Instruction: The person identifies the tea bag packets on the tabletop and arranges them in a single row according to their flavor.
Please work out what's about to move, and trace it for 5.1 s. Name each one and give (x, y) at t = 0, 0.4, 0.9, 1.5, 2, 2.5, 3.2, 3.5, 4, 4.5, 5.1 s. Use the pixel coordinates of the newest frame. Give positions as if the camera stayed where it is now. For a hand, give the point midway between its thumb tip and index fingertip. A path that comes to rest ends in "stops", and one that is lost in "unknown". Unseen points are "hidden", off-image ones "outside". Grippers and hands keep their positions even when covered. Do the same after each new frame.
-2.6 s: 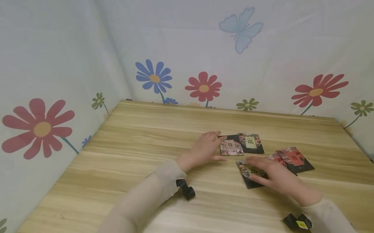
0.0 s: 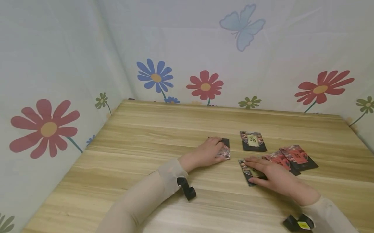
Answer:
pink and black tea packet: (219, 148) (215, 149) (206, 150) (199, 152) (193, 153) (185, 154) (178, 155) stops
yellow-green and black tea packet: (255, 172) (255, 172) (255, 172) (255, 172) (255, 172) (255, 172) (255, 172) (253, 170) (250, 169) (242, 166) (225, 162)
left hand: (221, 150) (216, 151) (208, 153) (202, 153) (197, 156) (190, 156) (183, 158) stops

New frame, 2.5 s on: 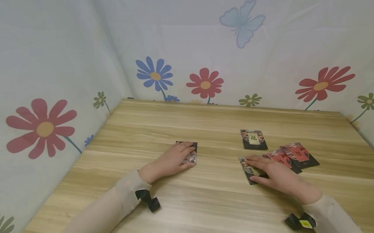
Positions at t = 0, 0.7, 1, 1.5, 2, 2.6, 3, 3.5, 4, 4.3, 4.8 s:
pink and black tea packet: (186, 153) (178, 154) stops
yellow-green and black tea packet: (257, 170) (257, 170) (254, 169) (251, 167) (243, 164) (226, 160) (222, 159) (213, 156) (207, 156) (204, 156) (201, 156)
left hand: (191, 155) (183, 157) stops
right hand: (242, 167) (242, 168) (241, 167) (237, 167) (228, 164) (212, 160) (207, 158) (199, 156) (193, 156) (191, 156) (188, 155)

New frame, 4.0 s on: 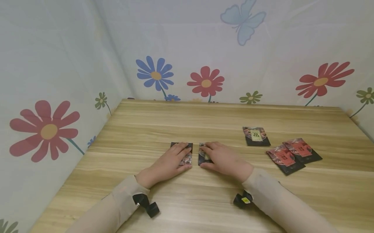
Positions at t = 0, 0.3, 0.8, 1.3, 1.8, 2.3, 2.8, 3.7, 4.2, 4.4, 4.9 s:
yellow-green and black tea packet: (256, 136) (256, 136) (256, 136) (256, 136) (256, 136) (256, 136) (255, 136) (255, 137) (254, 139) (254, 140) (252, 143)
right hand: (196, 154) (194, 154) (191, 154) (199, 150) (216, 144) (231, 139) (245, 135) (245, 136) (242, 139) (242, 140) (240, 143)

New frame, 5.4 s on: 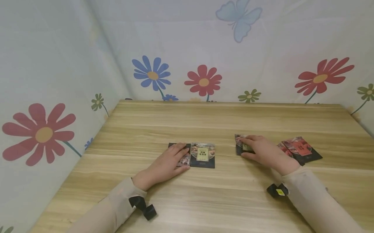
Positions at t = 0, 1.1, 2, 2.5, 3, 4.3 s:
yellow-green and black tea packet: (247, 146) (236, 152) (230, 155) stops
right hand: (236, 145) (224, 151) (217, 156) (215, 156) (217, 154) (263, 156)

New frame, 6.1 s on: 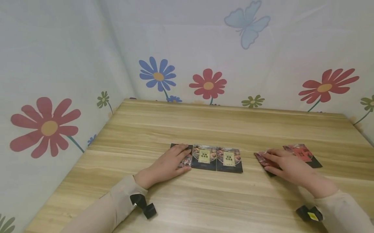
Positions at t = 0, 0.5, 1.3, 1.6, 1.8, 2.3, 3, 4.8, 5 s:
red and black tea packet: (273, 163) (270, 163) (263, 162) (260, 162) (259, 162) (255, 162) stops
right hand: (258, 160) (254, 159) (248, 158) (245, 158) (243, 158) (241, 158) (243, 157) (282, 151) (283, 152)

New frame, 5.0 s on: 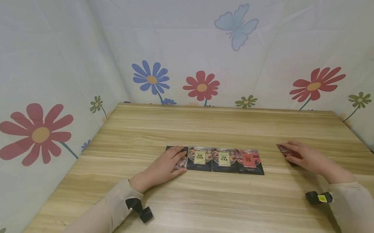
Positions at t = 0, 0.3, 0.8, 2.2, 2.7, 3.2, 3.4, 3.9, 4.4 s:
red and black tea packet: (296, 155) (295, 154) (293, 155) (283, 158) (279, 160) (277, 160) (276, 160) (275, 161) hidden
right hand: (276, 150) (276, 150) (274, 150) (265, 154) (262, 156) (260, 157) stops

